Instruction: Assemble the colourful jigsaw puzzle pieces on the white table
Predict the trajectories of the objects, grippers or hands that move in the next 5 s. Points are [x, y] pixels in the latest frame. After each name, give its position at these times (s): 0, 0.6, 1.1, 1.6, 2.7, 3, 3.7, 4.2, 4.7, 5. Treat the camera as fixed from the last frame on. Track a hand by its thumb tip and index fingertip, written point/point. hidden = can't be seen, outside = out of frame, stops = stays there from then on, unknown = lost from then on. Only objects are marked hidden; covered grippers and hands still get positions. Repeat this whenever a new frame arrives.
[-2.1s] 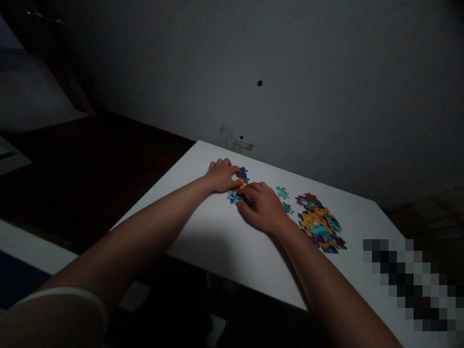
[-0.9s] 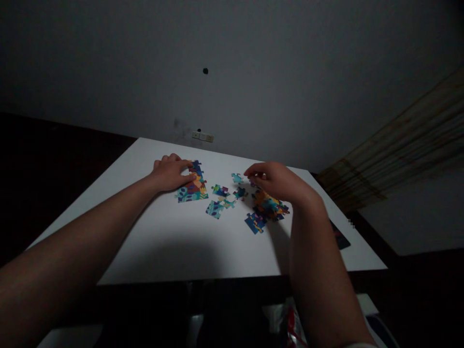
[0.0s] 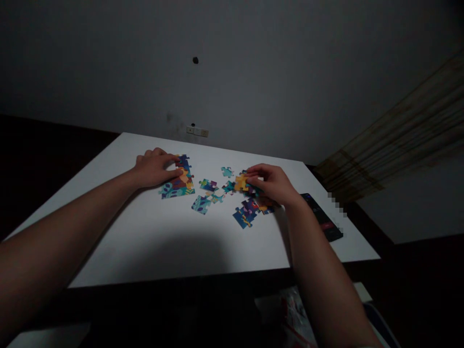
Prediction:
yellow and green puzzle piece: hidden hidden hidden [247, 187] [236, 191] stops
orange-yellow puzzle piece: hidden hidden hidden hidden [251, 188] [257, 177] [258, 182] hidden hidden hidden
right hand: [247, 180]/[246, 174] [228, 207]/[221, 188] [234, 180]/[228, 178] [251, 190]/[248, 183] [252, 191]/[252, 187] [254, 180]/[258, 180] [254, 183]/[248, 180] [273, 181]/[263, 179] [254, 187]/[257, 186] [256, 182]/[256, 187]

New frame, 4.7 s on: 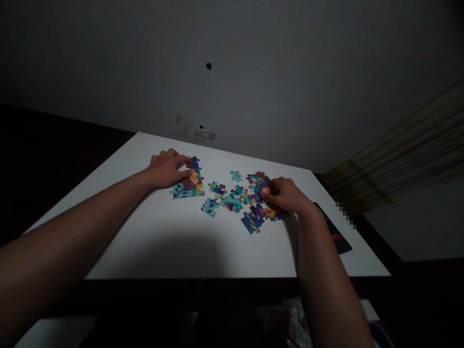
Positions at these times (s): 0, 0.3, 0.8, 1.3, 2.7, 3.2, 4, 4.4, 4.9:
turquoise puzzle piece: [232, 203] [232, 203] [232, 203] [245, 189] hidden hidden hidden hidden hidden
right hand: [263, 192]/[265, 191] [265, 187]/[265, 193] [253, 191]/[247, 182] [250, 182]/[247, 184] [235, 204]/[230, 192] [239, 198]/[235, 196] [274, 184]/[265, 183] [283, 189]/[278, 189] [279, 208]/[280, 203]

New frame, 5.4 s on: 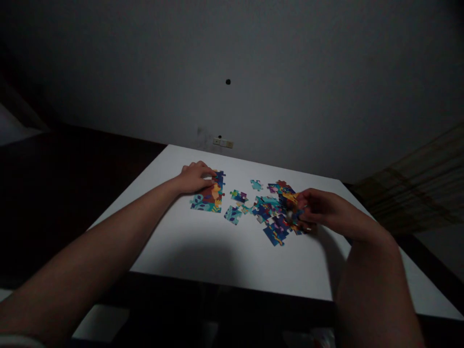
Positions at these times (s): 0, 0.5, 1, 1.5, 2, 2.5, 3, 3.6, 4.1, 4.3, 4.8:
dark purple patterned puzzle piece: [299, 210] [215, 175] [210, 169] [209, 174] [208, 175] [210, 174] stops
left hand: [213, 181]/[215, 176] [202, 165]/[209, 162] [211, 175]/[214, 164] [206, 177]/[213, 171] [206, 176]/[212, 175] [208, 174]/[213, 173] [211, 174]/[215, 178] [216, 175]/[222, 176] stops
right hand: [298, 215]/[300, 208] [211, 177]/[212, 171] [210, 169]/[208, 167] [248, 188]/[244, 187] [253, 188]/[249, 186] [222, 208]/[210, 197] [218, 213]/[207, 198] stops

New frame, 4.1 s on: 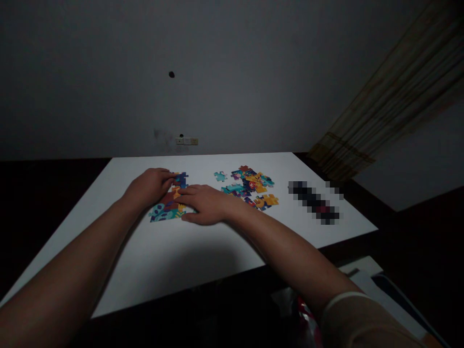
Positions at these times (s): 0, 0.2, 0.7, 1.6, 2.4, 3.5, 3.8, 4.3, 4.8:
reddish-brown puzzle piece: [244, 169] [244, 169] [244, 169] [244, 169] hidden [242, 169] [242, 168] [242, 168] [233, 165]
left hand: [175, 180]/[179, 177] [175, 180]/[181, 178] [176, 181]/[182, 178] [176, 181]/[179, 177] [176, 181]/[179, 176] [171, 182]/[179, 177] [171, 183]/[178, 178] [153, 175]/[163, 168] [163, 175]/[170, 169]
right hand: [183, 217]/[172, 206] [183, 217]/[172, 207] [184, 218]/[172, 206] [184, 217]/[172, 207] [219, 179]/[213, 177] [248, 172]/[250, 174] [241, 167]/[247, 170] [247, 167]/[248, 170] [239, 163]/[242, 165]

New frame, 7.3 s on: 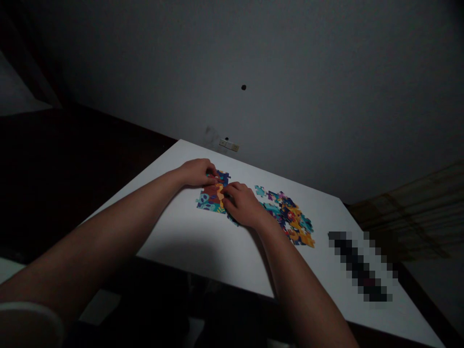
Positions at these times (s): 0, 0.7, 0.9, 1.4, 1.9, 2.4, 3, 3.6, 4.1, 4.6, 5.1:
partly assembled jigsaw section: [214, 193] [214, 193] [214, 193] [214, 193] [214, 193] [214, 193] [214, 193] [214, 193] [212, 193] [211, 197] [215, 203]
reddish-brown puzzle piece: [213, 180] [213, 179] [213, 179] [212, 180] [213, 179] [213, 179] [213, 179] [213, 179] [213, 182] [214, 185] [217, 190]
red and blue puzzle piece: hidden hidden hidden hidden hidden hidden hidden hidden [289, 207] [279, 201] [265, 201]
left hand: [216, 182]/[216, 178] [214, 172]/[216, 174] [215, 178]/[216, 176] [211, 181]/[217, 178] [210, 167]/[215, 169] [218, 180]/[213, 168] [212, 167]/[211, 164] [215, 172]/[214, 166] [218, 176]/[216, 169] [221, 181]/[217, 173] [224, 177]/[224, 175]
right hand: [225, 198]/[220, 196] [225, 199]/[221, 195] [224, 198]/[220, 194] [225, 198]/[220, 195] [225, 198]/[220, 195] [224, 198]/[220, 194] [224, 198]/[221, 194] [266, 182]/[255, 182] [290, 218]/[287, 210] [281, 199]/[281, 197] [270, 195]/[268, 193]

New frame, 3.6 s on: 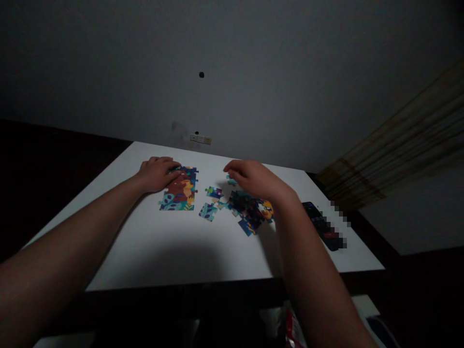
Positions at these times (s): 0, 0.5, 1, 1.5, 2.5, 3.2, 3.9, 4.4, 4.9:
partly assembled jigsaw section: [180, 190] [181, 196] [182, 200] [186, 205] stops
reddish-brown puzzle piece: [180, 179] [181, 183] [183, 187] [186, 191] stops
red and blue puzzle piece: hidden [260, 191] [249, 188] [235, 191] hidden hidden hidden hidden hidden
blue and brown puzzle piece: hidden hidden [177, 174] [182, 175] [174, 169] [165, 202] stops
left hand: [180, 172]/[180, 166] [184, 176]/[183, 169] [189, 180]/[185, 173] [189, 176]/[190, 174] [178, 165]/[178, 157] [170, 201]/[169, 201] [169, 203]/[166, 200] [170, 203]/[168, 202] [162, 215]/[167, 206]
right hand: [229, 173]/[221, 175] [262, 201]/[258, 195] [251, 186]/[250, 184] [238, 184]/[237, 183] [254, 198]/[252, 198] [259, 204]/[257, 209] stops

